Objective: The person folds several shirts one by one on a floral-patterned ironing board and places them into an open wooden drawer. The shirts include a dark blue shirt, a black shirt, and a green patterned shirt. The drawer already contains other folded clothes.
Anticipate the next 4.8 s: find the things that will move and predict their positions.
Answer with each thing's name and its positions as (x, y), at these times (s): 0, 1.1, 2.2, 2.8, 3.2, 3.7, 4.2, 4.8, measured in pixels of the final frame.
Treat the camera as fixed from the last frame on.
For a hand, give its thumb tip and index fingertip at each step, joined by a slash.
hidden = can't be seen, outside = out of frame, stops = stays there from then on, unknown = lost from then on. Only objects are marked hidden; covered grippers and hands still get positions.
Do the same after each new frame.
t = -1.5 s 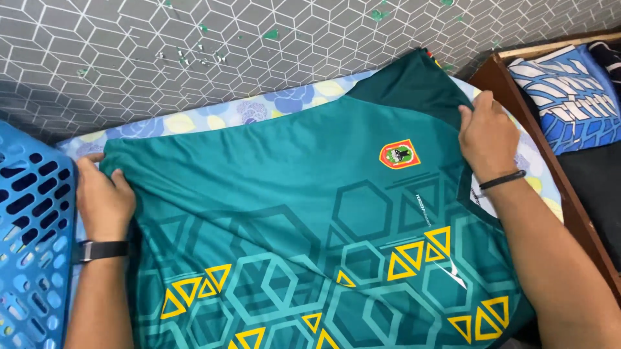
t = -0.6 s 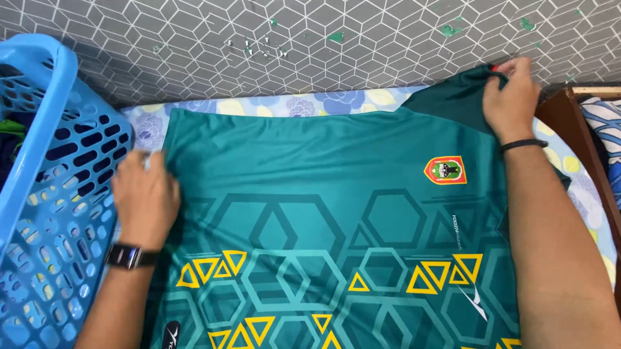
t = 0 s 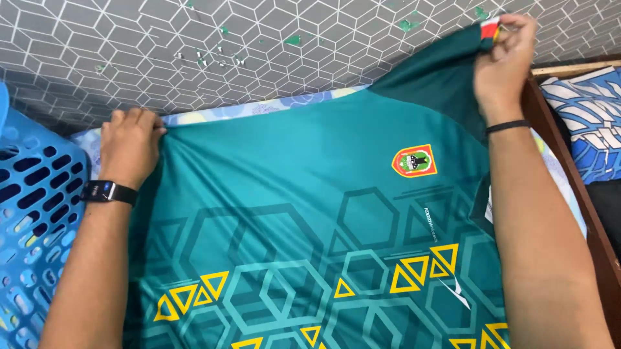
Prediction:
teal green patterned jersey: (325, 218) (327, 224) (350, 258) (370, 246) (366, 248) (343, 241) (342, 254) (336, 219)
left hand: (163, 131)/(155, 127) (135, 152)/(129, 141) (363, 187)/(377, 174) (401, 189)/(417, 167) (403, 193)/(418, 170) (356, 181)/(358, 162) (172, 176)/(166, 190) (108, 116)/(103, 131)
right hand: (480, 61)/(499, 25) (488, 83)/(503, 73) (495, 185)/(520, 162) (535, 219)/(534, 213) (521, 208)/(516, 203) (492, 147)/(510, 132) (521, 136)/(519, 126) (533, 93)/(538, 86)

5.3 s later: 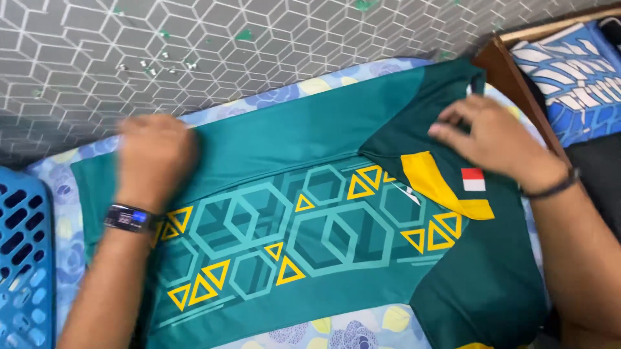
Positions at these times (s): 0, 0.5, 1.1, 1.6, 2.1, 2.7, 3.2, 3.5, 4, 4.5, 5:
teal green patterned jersey: (310, 208) (311, 207) (305, 210) (303, 214) (307, 199) (304, 203) (297, 180) (296, 172) (289, 166) (264, 166) (249, 167)
left hand: (178, 134)/(174, 135) (406, 174)/(429, 146) (381, 127)/(368, 135) (361, 157)/(359, 114) (212, 333)/(194, 296) (174, 335)/(172, 309) (126, 242)/(124, 246) (104, 222)/(108, 222) (138, 200)/(138, 188) (385, 151)/(392, 143) (366, 88)/(356, 65)
right hand: (434, 132)/(442, 120) (451, 213)/(456, 192) (447, 104)/(447, 99) (426, 118)/(428, 92) (522, 283)/(548, 298) (541, 263)/(572, 252) (554, 193)/(560, 132) (498, 83)/(506, 80) (464, 74)/(468, 48) (432, 87)/(431, 85) (422, 85)/(429, 80)

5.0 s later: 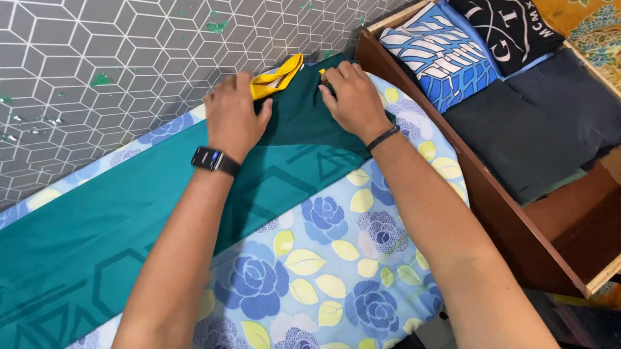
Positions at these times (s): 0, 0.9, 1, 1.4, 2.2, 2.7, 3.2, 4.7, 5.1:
teal green patterned jersey: (165, 208) (179, 208) (180, 210) (180, 208) (212, 188) (219, 191) (228, 189) (298, 147) (294, 145)
left hand: (269, 102)/(252, 82) (288, 126)/(288, 128) (294, 139)/(292, 137) (295, 164)/(290, 159) (28, 292)/(29, 301) (25, 278)/outside (82, 248)/(68, 236) (220, 210)/(216, 172) (280, 195)/(272, 153)
right hand: (321, 88)/(326, 82) (345, 100)/(319, 84) (352, 104)/(324, 92) (367, 156)/(342, 119) (283, 157)/(273, 125) (177, 208)/(162, 201) (47, 245)/(63, 228) (336, 72)/(352, 61) (292, 152)/(281, 125)

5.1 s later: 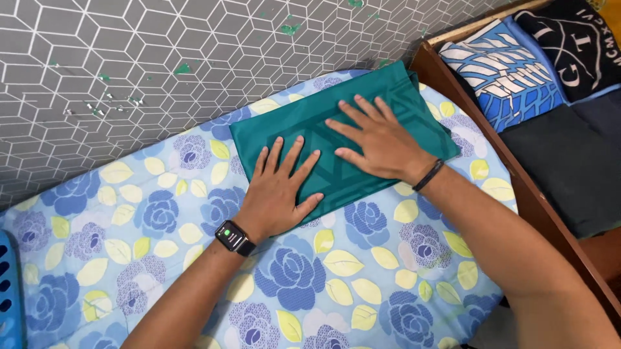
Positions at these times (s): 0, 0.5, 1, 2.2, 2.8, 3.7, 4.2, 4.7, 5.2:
teal green patterned jersey: (340, 145) (334, 145) (336, 148) (372, 130) (381, 114) (378, 110) (376, 110) (338, 147) (301, 208)
left hand: (321, 193)/(318, 151) (323, 199)/(323, 159) (310, 192)/(296, 152) (387, 79)/(379, 93) (386, 155)/(383, 114) (391, 154)/(386, 116) (391, 176)/(392, 134) (331, 201)/(340, 174) (272, 237)/(250, 195)
right hand: (337, 152)/(328, 124) (370, 124)/(367, 90) (375, 113)/(381, 81) (397, 65)/(357, 95) (402, 74)/(401, 59) (407, 75)/(404, 61) (404, 73)/(420, 79) (360, 105)/(370, 113) (312, 158)/(338, 158)

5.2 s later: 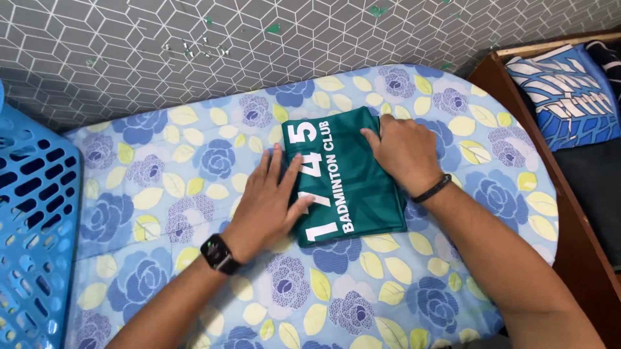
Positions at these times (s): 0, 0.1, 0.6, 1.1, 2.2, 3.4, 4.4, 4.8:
teal green patterned jersey: (344, 177) (344, 176) (347, 174) (374, 169) outside outside hidden hidden
left hand: (314, 197)/(299, 155) (315, 189)/(301, 149) (325, 190)/(315, 149) (320, 190)/(314, 148) (480, 190)/(497, 152) (489, 190)/(502, 156) (36, 42)/(16, 66) outside
right hand: (365, 133)/(388, 139) (367, 137)/(390, 146) (372, 137)/(394, 155) (353, 134)/(374, 127) outside outside (402, 113)/(404, 71) (277, 185)/(257, 156)

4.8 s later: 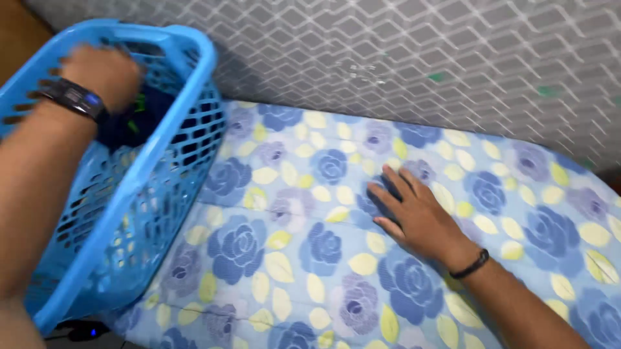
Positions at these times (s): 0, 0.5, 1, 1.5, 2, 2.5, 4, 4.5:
navy garment with yellow and green trim: (134, 116) (129, 114) (198, 12) (302, 157) (392, 192) (425, 171) (146, 90) hidden
left hand: (130, 81)/(125, 85) (122, 148)/(111, 110) (185, 5)/outside (474, 185)/(477, 185) (379, 194)/(380, 181) (497, 191)/(506, 139) unknown
right hand: (377, 218)/(370, 187) (372, 214)/(366, 186) (384, 205)/(391, 167) (507, 150)/(508, 147) (555, 182)/(559, 177) (414, 202)/(416, 190) (466, 192)/(469, 175) (433, 205)/(439, 175)

